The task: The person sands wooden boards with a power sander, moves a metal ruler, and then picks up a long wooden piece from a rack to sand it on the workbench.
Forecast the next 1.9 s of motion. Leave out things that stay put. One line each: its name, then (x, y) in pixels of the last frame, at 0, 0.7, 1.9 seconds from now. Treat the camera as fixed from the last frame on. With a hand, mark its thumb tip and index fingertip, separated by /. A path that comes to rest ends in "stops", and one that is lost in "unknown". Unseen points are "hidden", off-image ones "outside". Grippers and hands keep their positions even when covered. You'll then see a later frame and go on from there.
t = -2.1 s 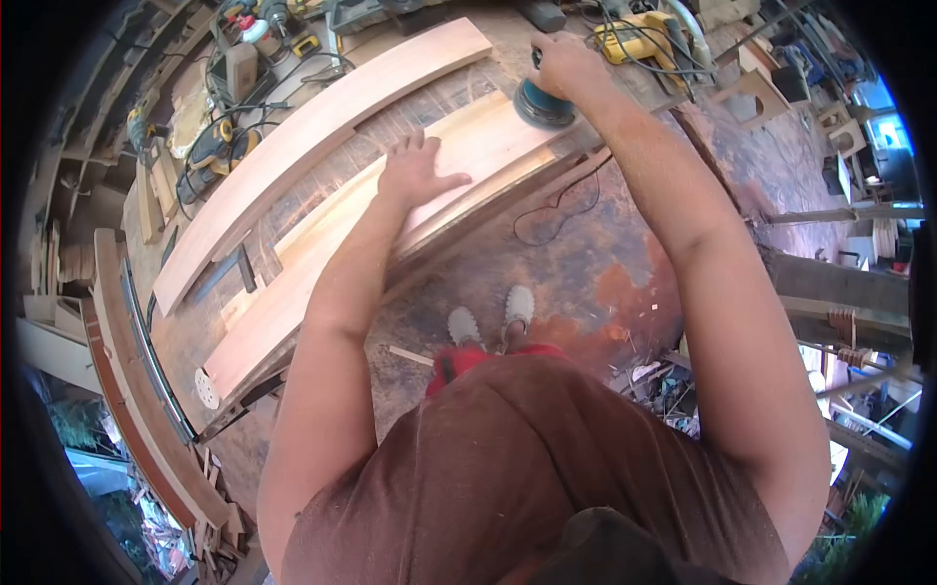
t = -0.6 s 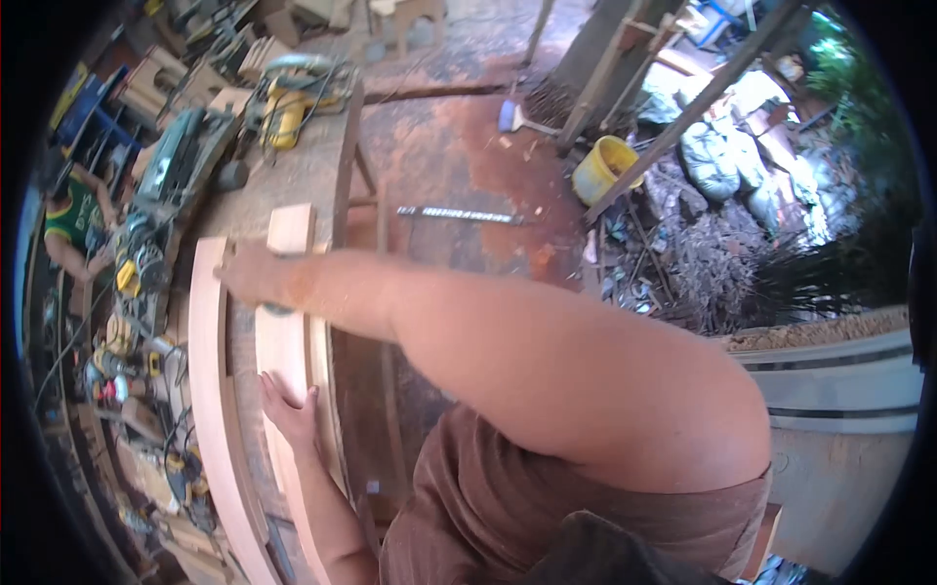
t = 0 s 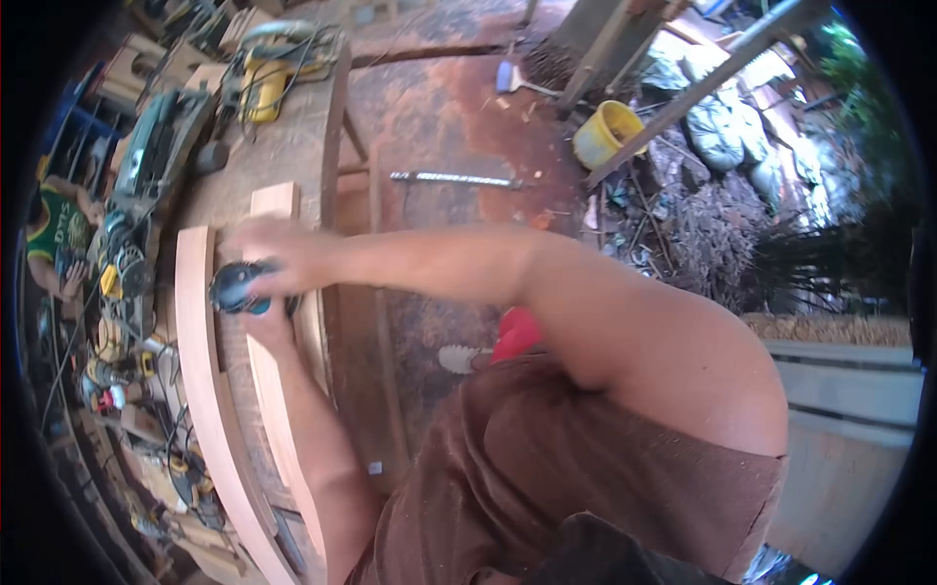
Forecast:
teal orbital sander: (242, 288) (226, 293) (223, 268)
long metal ruler-like bar: (457, 180) (457, 180) (453, 113)
left hand: (276, 276)/(252, 274) (235, 278)/(221, 298) (235, 250)/(216, 274)
right hand: (255, 298)/(231, 247) (492, 216)/(493, 210) (485, 153)/(488, 146)

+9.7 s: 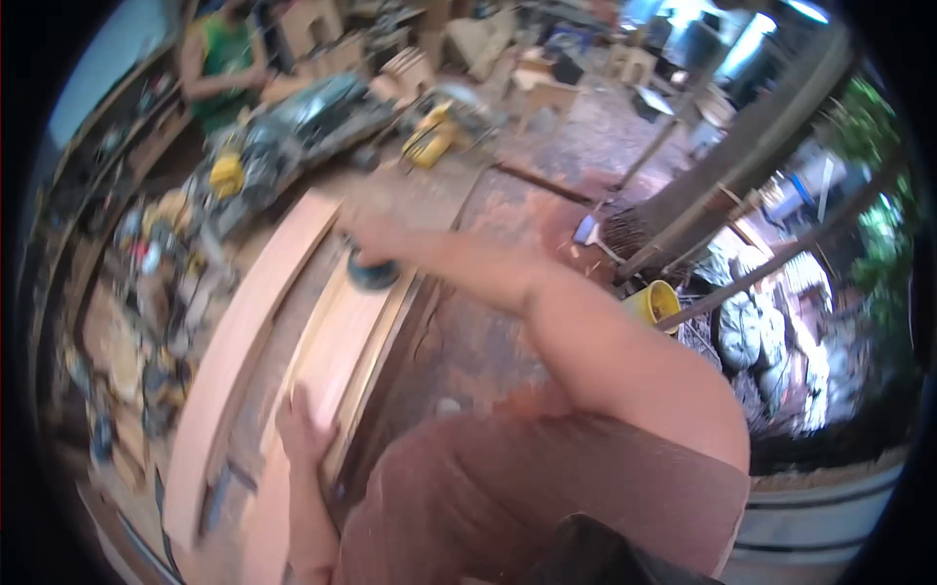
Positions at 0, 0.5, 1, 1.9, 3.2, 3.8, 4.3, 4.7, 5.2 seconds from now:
teal orbital sander: (370, 262) (357, 264) (331, 301) (381, 219) (313, 342) (277, 419) (263, 469) (272, 422) (335, 276)
left hand: (334, 420)/(296, 379) (333, 418)/(291, 381) (334, 416)/(289, 382) (334, 417)/(285, 381) (324, 444)/(277, 414) (297, 535)/(247, 516) stops
right hand: (357, 253)/(342, 227) (336, 245)/(333, 219) (312, 288)/(306, 261) (364, 199)/(362, 174) (290, 330)/(280, 303) (253, 412)/(237, 387) (244, 469)/(222, 447) (253, 420)/(234, 395) (312, 263)/(309, 235)

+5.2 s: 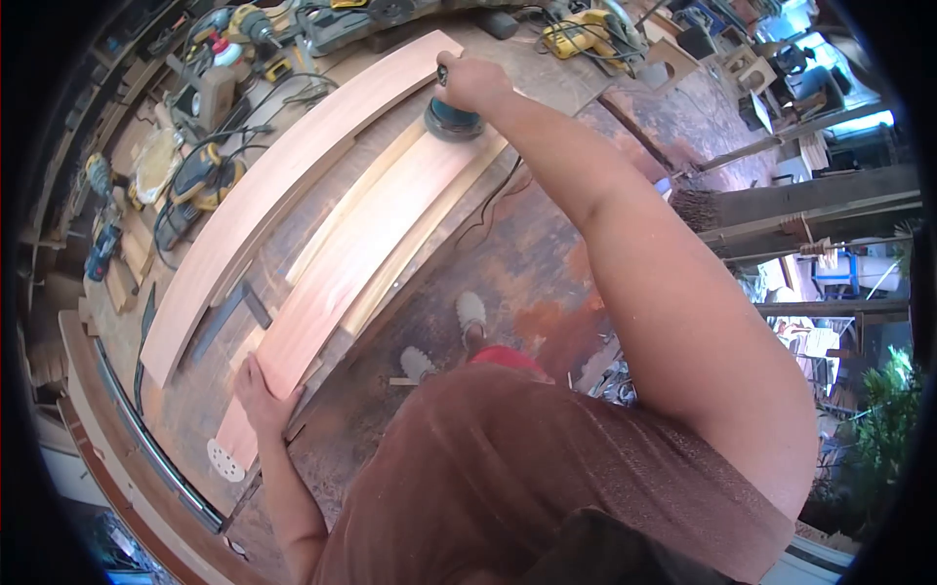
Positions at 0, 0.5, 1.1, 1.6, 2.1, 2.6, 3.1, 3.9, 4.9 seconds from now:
teal orbital sander: (454, 110) (501, 68) (363, 198) (251, 369) (230, 399) (255, 357) (211, 465) (211, 435) (221, 407)
long pale wooden board: (356, 244) (356, 244) (356, 244) (356, 244) (356, 244) (356, 244) (356, 244) (340, 283) (312, 304)
left hand: (297, 386)/(248, 349) (296, 385)/(247, 349) (295, 381)/(246, 350) (286, 384)/(228, 359) (253, 385)/(211, 382) (267, 451)/(223, 439) (257, 450)/(225, 439) (251, 447)/(217, 433) (266, 421)/(209, 392)
right hand: (437, 86)/(442, 60) (492, 42)/(498, 22) (350, 176)/(337, 152) (235, 361)/(215, 343) (211, 405)/(190, 388) (237, 348)/(216, 326) (198, 458)/(181, 444) (198, 432)/(177, 411) (203, 399)/(187, 378)

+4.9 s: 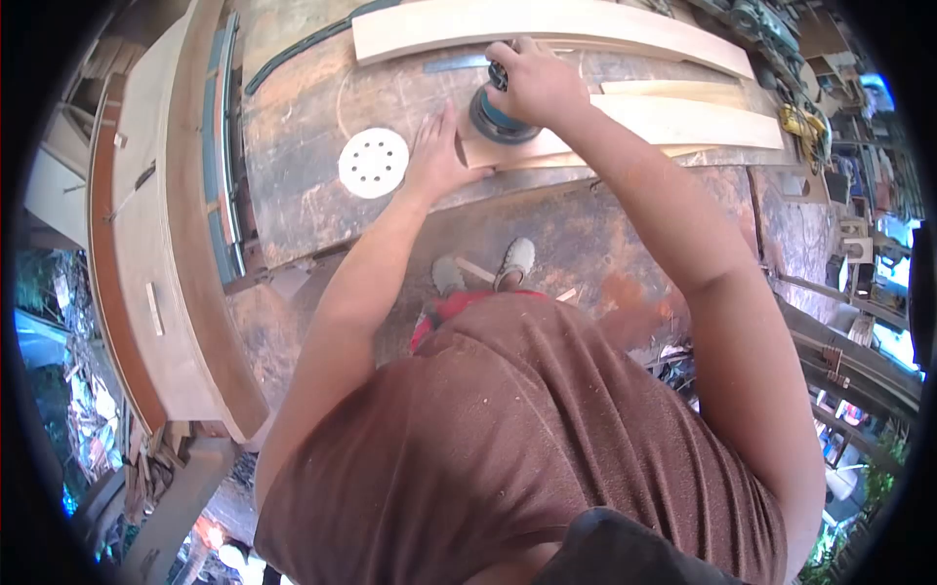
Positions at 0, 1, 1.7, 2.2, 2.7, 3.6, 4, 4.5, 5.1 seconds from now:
teal orbital sander: (505, 108) (522, 94) (461, 111) (511, 106) (475, 122) (474, 117) (556, 99) (508, 118) (499, 141)
left hand: (488, 171)/(448, 97) (469, 166)/(454, 130) (462, 163)/(456, 131) (465, 163)/(455, 130) (469, 169)/(457, 132) stops
right hand: (493, 83)/(495, 54) (517, 61)/(527, 37) (451, 82)/(455, 52) (505, 75)/(510, 44) (464, 91)/(467, 58) (462, 88)/(466, 56) (553, 65)/(564, 41) (500, 85)/(508, 51) (494, 118)/(492, 84)

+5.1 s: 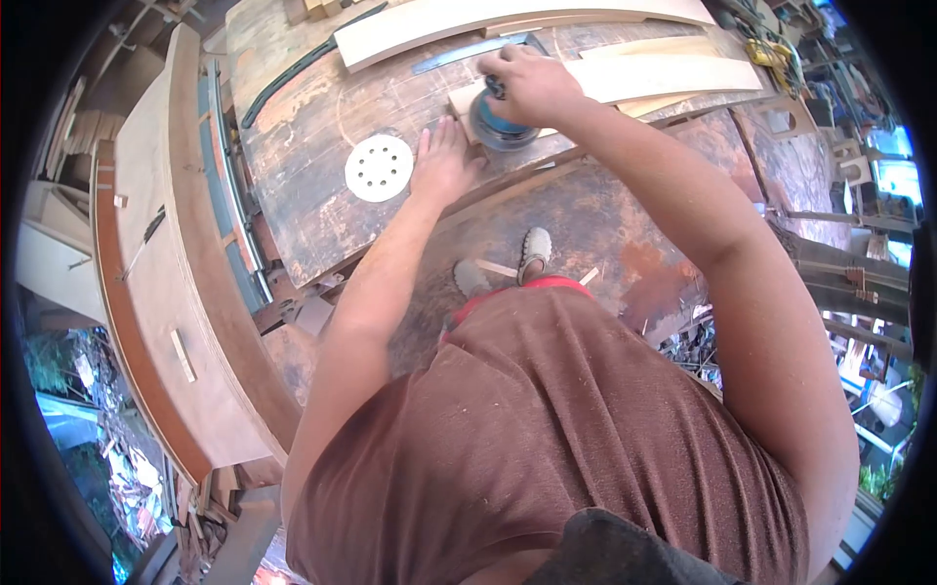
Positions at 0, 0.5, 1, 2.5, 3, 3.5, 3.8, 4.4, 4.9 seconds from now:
teal orbital sander: (502, 116) (473, 121) (552, 88) (580, 74) (661, 57) (698, 60) (662, 64) (501, 95) (515, 87)
left hand: (482, 156)/(457, 119) (479, 162)/(466, 126) (481, 116)/(451, 76) (534, 97)/(505, 61) (589, 89)/(564, 57) (513, 107)/(481, 81) (529, 116)/(493, 83) (535, 113)/(496, 77) (526, 95)/(505, 73)
right hand: (493, 95)/(484, 65) (459, 99)/(450, 68) (547, 61)/(548, 33) (574, 50)/(574, 23) (664, 39)/(668, 25) (701, 37)/(705, 26) (660, 40)/(661, 24) (484, 89)/(476, 61) (503, 74)/(492, 49)

